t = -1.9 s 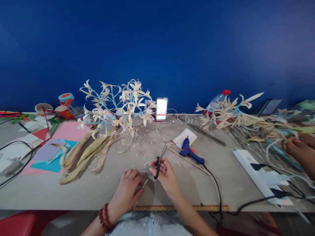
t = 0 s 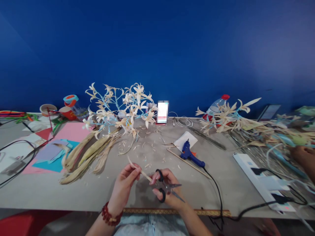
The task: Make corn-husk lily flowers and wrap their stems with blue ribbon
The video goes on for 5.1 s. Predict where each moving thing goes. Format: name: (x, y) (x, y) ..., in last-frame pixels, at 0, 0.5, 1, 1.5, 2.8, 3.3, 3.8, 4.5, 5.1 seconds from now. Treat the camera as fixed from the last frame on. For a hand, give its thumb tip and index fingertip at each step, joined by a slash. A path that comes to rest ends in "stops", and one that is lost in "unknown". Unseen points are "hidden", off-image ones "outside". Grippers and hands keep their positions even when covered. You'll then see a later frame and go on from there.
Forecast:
black-handled scissors: (166, 188) (165, 181) (164, 173) (157, 188) (156, 186) (151, 180) (151, 178) (162, 169) (161, 169)
short corn-husk strip: (140, 170) (139, 169) (137, 169) (138, 164) (138, 162) (141, 162) (141, 163) (147, 170) (149, 174)
left hand: (140, 169)/(139, 170) (130, 164)/(131, 165) (143, 172)/(143, 174) (140, 166)/(140, 168) (142, 164)/(142, 166) (140, 164)/(142, 165) (143, 164)/(144, 166) (148, 169)/(147, 175) (149, 172)/(148, 176)
right hand: (155, 190)/(158, 179) (155, 185)/(160, 175) (154, 182)/(156, 170) (156, 197)/(156, 195) (155, 189)/(156, 190) (150, 183)/(149, 187) (149, 182)/(149, 187) (153, 179)/(157, 173) (151, 176)/(156, 174)

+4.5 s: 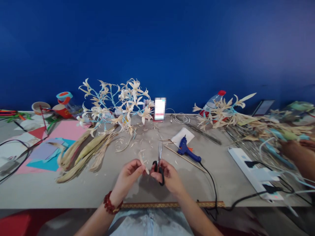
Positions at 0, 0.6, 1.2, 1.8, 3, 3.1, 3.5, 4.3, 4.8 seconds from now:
black-handled scissors: (159, 165) (158, 165) (153, 182) (153, 182) (154, 166) (157, 164) (161, 163) (153, 180) (153, 181)
right hand: (150, 175)/(154, 169) (148, 172)/(153, 169) (150, 189)/(155, 188) (150, 188)/(155, 189) (146, 174)/(151, 168) (147, 172)/(152, 166) (149, 170)/(154, 167) (152, 189)/(155, 188) (150, 191)/(158, 189)

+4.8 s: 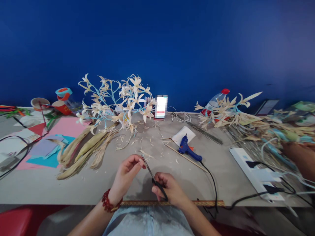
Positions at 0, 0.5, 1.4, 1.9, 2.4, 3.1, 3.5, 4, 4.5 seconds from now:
black-handled scissors: (154, 180) (157, 180) (159, 180) (160, 173) (156, 166) (164, 161) (157, 177) stops
short corn-husk strip: (145, 163) (146, 166) (146, 167) (146, 168) (150, 168) (150, 166) (147, 162) stops
left hand: (143, 161)/(143, 165) (145, 164)/(147, 169) (147, 164)/(145, 170) (148, 165)/(146, 171) (148, 172)/(150, 175) (150, 166)/(150, 168) (146, 162)/(146, 164) stops
right hand: (151, 189)/(158, 187) (154, 192)/(164, 186) (152, 191)/(165, 186) (153, 181)/(165, 179) (151, 172)/(154, 167) (152, 166)/(158, 161) (155, 185)/(158, 183) (152, 188)/(160, 186) (153, 187)/(161, 186)

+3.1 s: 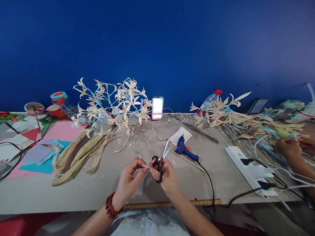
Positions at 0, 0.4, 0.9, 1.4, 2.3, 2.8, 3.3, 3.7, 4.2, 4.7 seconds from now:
black-handled scissors: (160, 162) (153, 178) (152, 180) (153, 180) (162, 169) (162, 171) (158, 169) stops
left hand: (146, 167)/(147, 169) (142, 163)/(143, 166) (143, 163)/(142, 167) (143, 163)/(143, 167) (142, 162)/(143, 165) (142, 165)/(142, 167) (144, 165)/(146, 166) (146, 170)/(147, 168) (138, 165)/(140, 166) (142, 168)/(144, 169)
right hand: (149, 168)/(154, 162) (152, 186)/(155, 184) (148, 189)/(157, 187) (150, 189)/(158, 187) (159, 177)/(166, 174) (167, 176)/(170, 169) (150, 170)/(150, 166) (151, 169)/(151, 171) (152, 170)/(152, 173) (152, 170)/(153, 174)

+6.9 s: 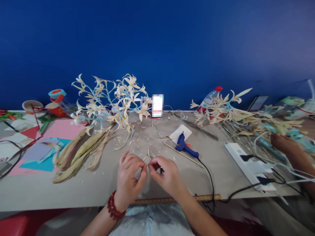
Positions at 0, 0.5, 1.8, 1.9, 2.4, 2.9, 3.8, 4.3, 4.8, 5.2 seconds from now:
short corn-husk strip: (148, 165) (148, 164) (150, 163) (150, 161) (149, 156) stops
left hand: (144, 167)/(147, 170) (143, 167)/(146, 170) (146, 166)/(149, 168) (144, 166)/(147, 168) (144, 165)/(146, 168) (139, 164)/(141, 166) (146, 165)/(149, 167) (141, 165)/(144, 165) (130, 164)/(133, 164) (134, 164)/(138, 164)
right hand: (151, 166)/(150, 168) (153, 164)/(152, 166) (153, 166)/(152, 168) (157, 163)/(156, 165) (157, 161)/(156, 162) (158, 163)/(157, 164) (156, 165)/(155, 168) (152, 133)/(151, 134) (150, 125)/(149, 126) (158, 125)/(157, 124)

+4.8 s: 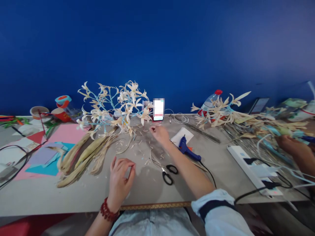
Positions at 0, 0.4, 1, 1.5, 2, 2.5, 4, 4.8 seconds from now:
long curved corn-husk strip: (127, 147) (127, 147) (127, 147) (127, 147) (125, 144) (118, 145) (141, 161) (135, 156)
left hand: (132, 167)/(135, 167) (137, 167)/(140, 168) (137, 168)/(140, 169) (123, 154)/(124, 153) (121, 152)/(120, 154) (114, 159)/(114, 158) (146, 170)/(147, 173) (141, 162)/(141, 164)
right hand: (151, 129)/(151, 130) (159, 129)/(159, 128) (147, 138)/(146, 139) (155, 146)/(154, 147) (162, 162)/(161, 163) (153, 177)/(152, 179) (155, 164)/(152, 160) (177, 176)/(177, 175)

